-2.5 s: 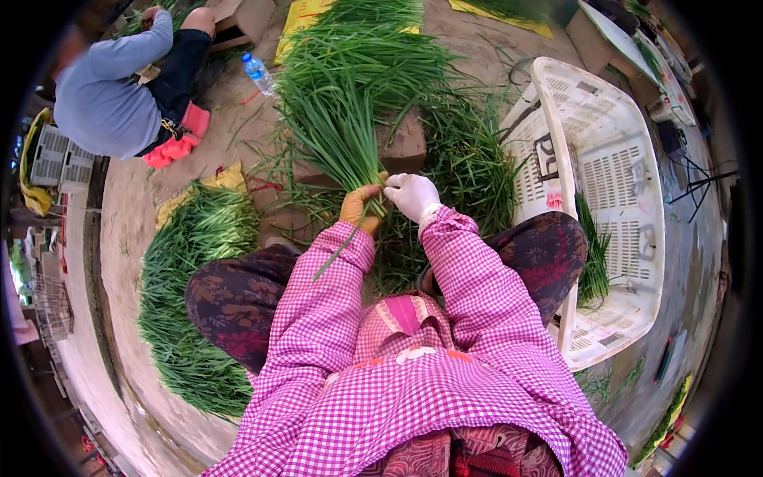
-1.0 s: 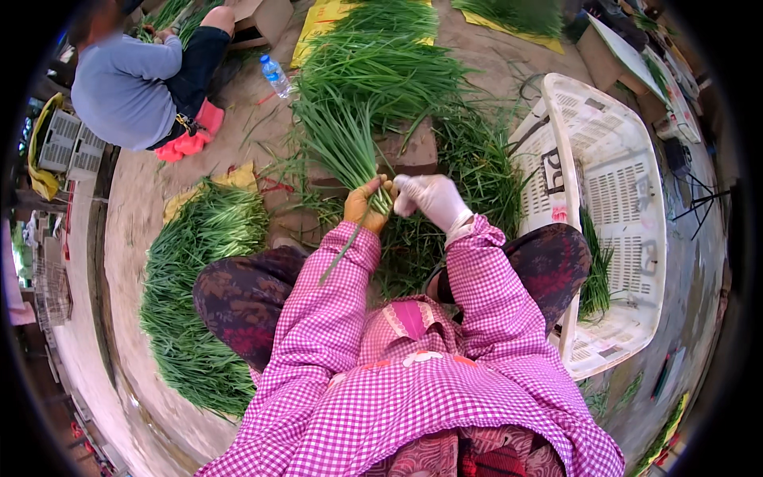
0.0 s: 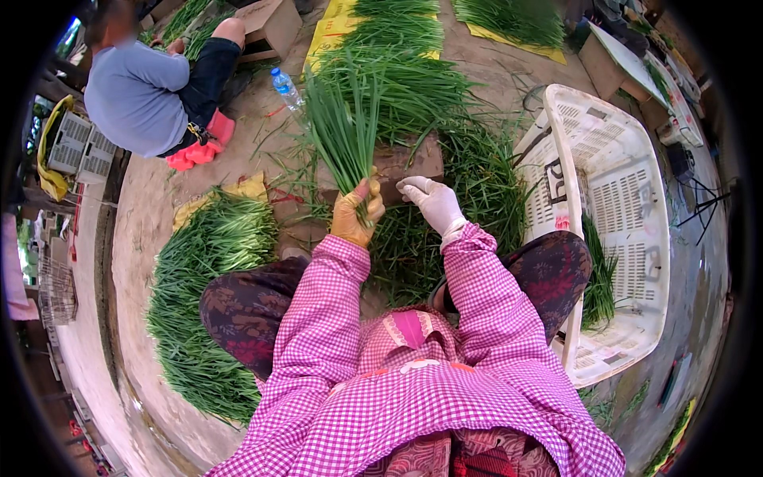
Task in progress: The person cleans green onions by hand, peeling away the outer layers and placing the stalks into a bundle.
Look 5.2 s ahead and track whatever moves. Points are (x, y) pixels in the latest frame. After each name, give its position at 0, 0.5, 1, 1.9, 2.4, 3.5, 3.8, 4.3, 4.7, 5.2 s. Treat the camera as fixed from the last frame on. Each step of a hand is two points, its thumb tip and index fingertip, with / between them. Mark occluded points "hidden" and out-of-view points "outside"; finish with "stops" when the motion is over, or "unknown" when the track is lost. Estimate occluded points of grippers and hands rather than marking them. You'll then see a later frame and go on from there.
bunch of green onions: (348, 145) (390, 144) (383, 144) (384, 144) (364, 138) (393, 154) (367, 138) (426, 152) (418, 158) (383, 168)
left hand: (364, 182)/(372, 171) (390, 189)/(401, 190) (383, 189)/(394, 196) (394, 195)/(392, 194) (373, 185)/(370, 188) (388, 213)/(387, 194) (372, 183)/(366, 186) (385, 212)/(384, 173) (390, 193)/(403, 192) (394, 201)/(402, 208)
right hand: (405, 187)/(401, 183) (402, 181)/(398, 180) (433, 158)/(431, 167) (405, 171)/(410, 164) (419, 168)/(414, 168) (433, 145)/(438, 140) (478, 139)/(476, 130) (406, 165)/(396, 166) (409, 171)/(394, 155) (397, 171)/(399, 173)

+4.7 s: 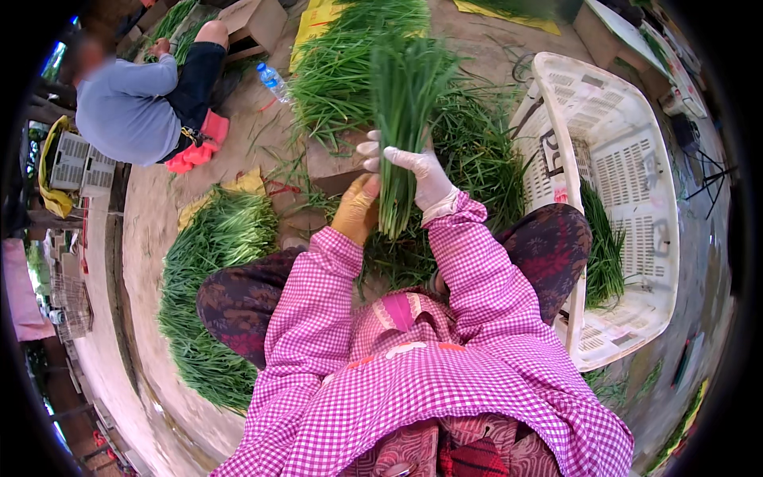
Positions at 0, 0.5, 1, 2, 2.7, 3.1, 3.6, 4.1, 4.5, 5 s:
bunch of green onions: (399, 137) (366, 151) (321, 150) (289, 161) (336, 148) (339, 148) (340, 145) (344, 145) (313, 155) (352, 147)
single yellow-tipped onion leaf: hidden hidden hidden hidden hidden hidden hidden (376, 149) (389, 175) hidden
left hand: (373, 176)/(390, 173) (379, 183)/(390, 190) (342, 170)/(353, 154) (323, 170)/(319, 144) (374, 186)/(372, 184) (379, 188)/(375, 183) (381, 195)/(375, 182) (366, 183)/(377, 179) (342, 171)/(347, 169) (379, 186)/(380, 182)
right hand: (390, 151)/(376, 137) (380, 152)/(385, 155) (364, 191)/(363, 182) (406, 140)/(391, 147) (387, 144)/(382, 143) (368, 176)/(370, 171) (366, 175)/(377, 173) (372, 165)/(372, 167) (396, 151)/(388, 156) (370, 169)/(381, 156)

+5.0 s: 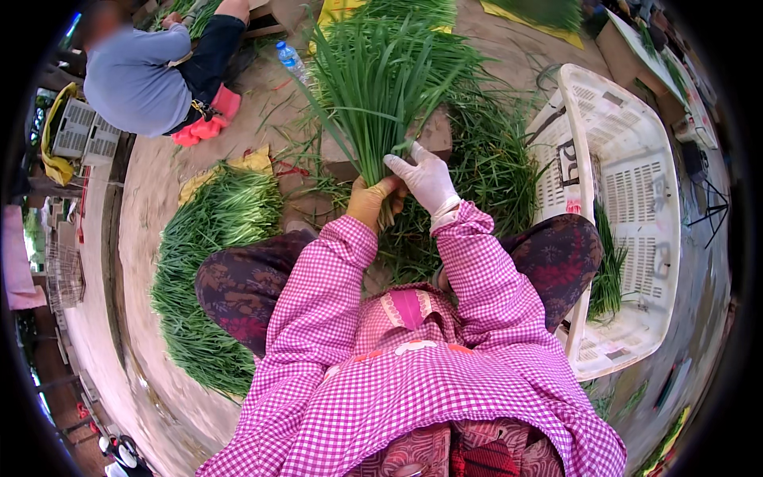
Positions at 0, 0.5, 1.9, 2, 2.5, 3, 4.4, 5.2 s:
bunch of green onions: (372, 134) (374, 139) (383, 137) (376, 134) (363, 136) (363, 135) (333, 138) (352, 129)
left hand: (396, 177)/(397, 173) (387, 171)/(403, 172) (400, 178)/(404, 182) (395, 173)/(402, 177) (389, 171)/(391, 169) (394, 169)/(390, 165) (364, 160)/(369, 155) (368, 158)/(375, 171)
right hand: (389, 158)/(399, 147) (410, 142)/(402, 141) (422, 137)/(420, 139) (422, 136)/(421, 136) (403, 144)/(402, 147) (403, 153)/(406, 153) (380, 170)/(383, 168) (441, 136)/(459, 104)

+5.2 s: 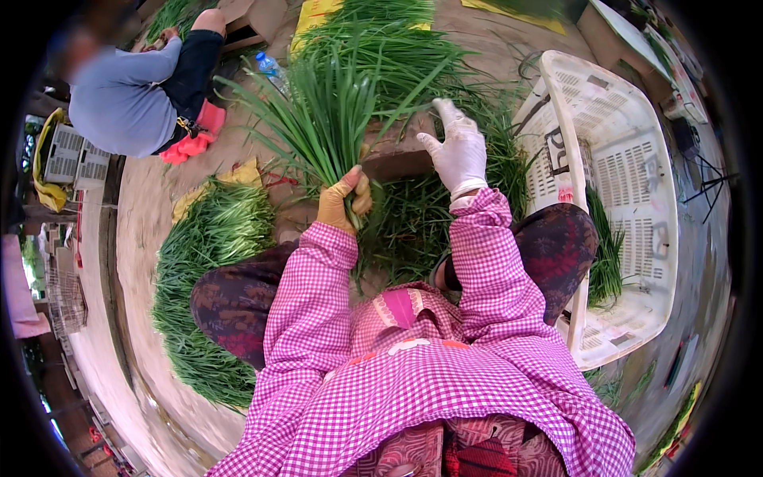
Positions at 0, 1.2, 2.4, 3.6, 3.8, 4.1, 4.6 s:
bunch of green onions: (331, 136) (290, 143) (354, 139) (300, 172) (292, 175) (290, 168) (282, 164)
left hand: (351, 163)/(358, 175) (314, 156)/(321, 159) (381, 189)/(383, 183) (234, 186)/(251, 155) (224, 173)/(242, 151) (220, 164)/(239, 139) (204, 168)/(224, 134)
right hand: (422, 134)/(438, 100) (408, 126)/(414, 119) (489, 100)/(485, 92) (484, 103)/(480, 88) (445, 106)/(438, 95) (412, 122)/(410, 132) (374, 161)/(376, 161)

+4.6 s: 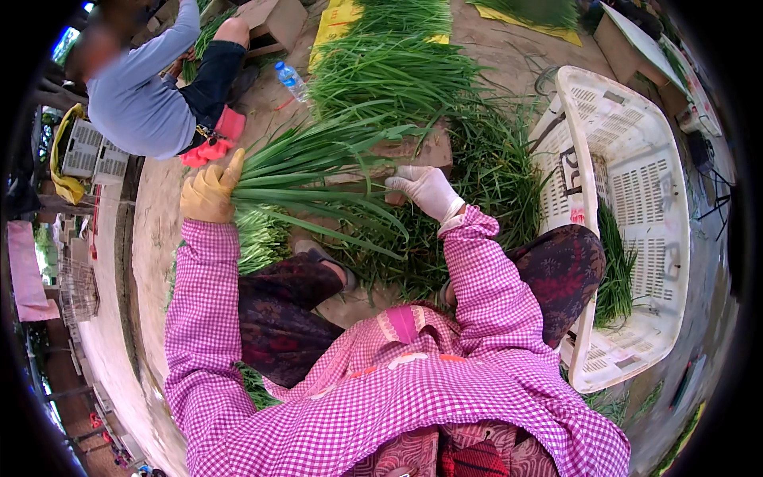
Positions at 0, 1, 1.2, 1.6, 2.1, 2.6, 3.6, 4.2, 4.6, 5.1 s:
bunch of green onions: (298, 179) (301, 171) (307, 171) (305, 172) (279, 169) (274, 168) (294, 182) (304, 198) (310, 206) (160, 186)
left hand: (222, 180)/(241, 149) (225, 181)/(245, 149) (235, 173)/(254, 144) (229, 177)/(251, 147) (210, 181)/(222, 149) (203, 189)/(218, 151) (223, 179)/(250, 153) (235, 188)/(263, 162) (249, 184)/(278, 167) (167, 234)/(150, 225)
right hand: (388, 179)/(390, 178) (396, 165)/(386, 175) (448, 143)/(439, 145) (369, 174)/(375, 173) (417, 150)/(405, 149) (424, 152)/(417, 146) (365, 177)/(376, 172) (432, 135)/(428, 132) (391, 169)/(390, 171) (425, 148)/(416, 149)

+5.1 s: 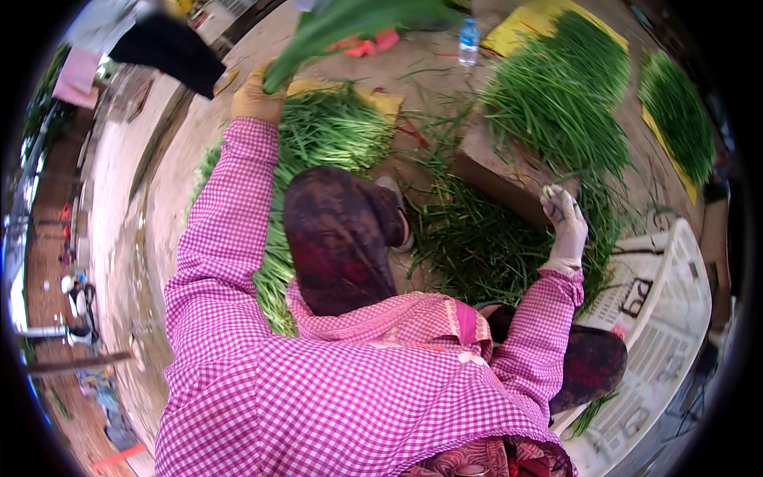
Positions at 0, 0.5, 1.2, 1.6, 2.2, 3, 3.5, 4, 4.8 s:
bunch of green onions: (316, 33) (186, 204) (248, 262) hidden hidden hidden hidden hidden hidden
left hand: (288, 82)/(275, 61) (211, 205)/(216, 203) (271, 265)/(278, 266) (268, 284)/(273, 291) (275, 266)/(279, 263) (297, 285)/(302, 280) (288, 271)/(295, 267) (302, 154)/(312, 146) (537, 89)/(561, 62)
right hand: (568, 194)/(558, 187) (525, 207)/(516, 208) (510, 218)/(503, 221) (509, 220)/(503, 222) (499, 232)/(496, 228) (498, 237)/(496, 231) (489, 231)/(489, 229) (486, 220)/(486, 217) (470, 208)/(467, 206)

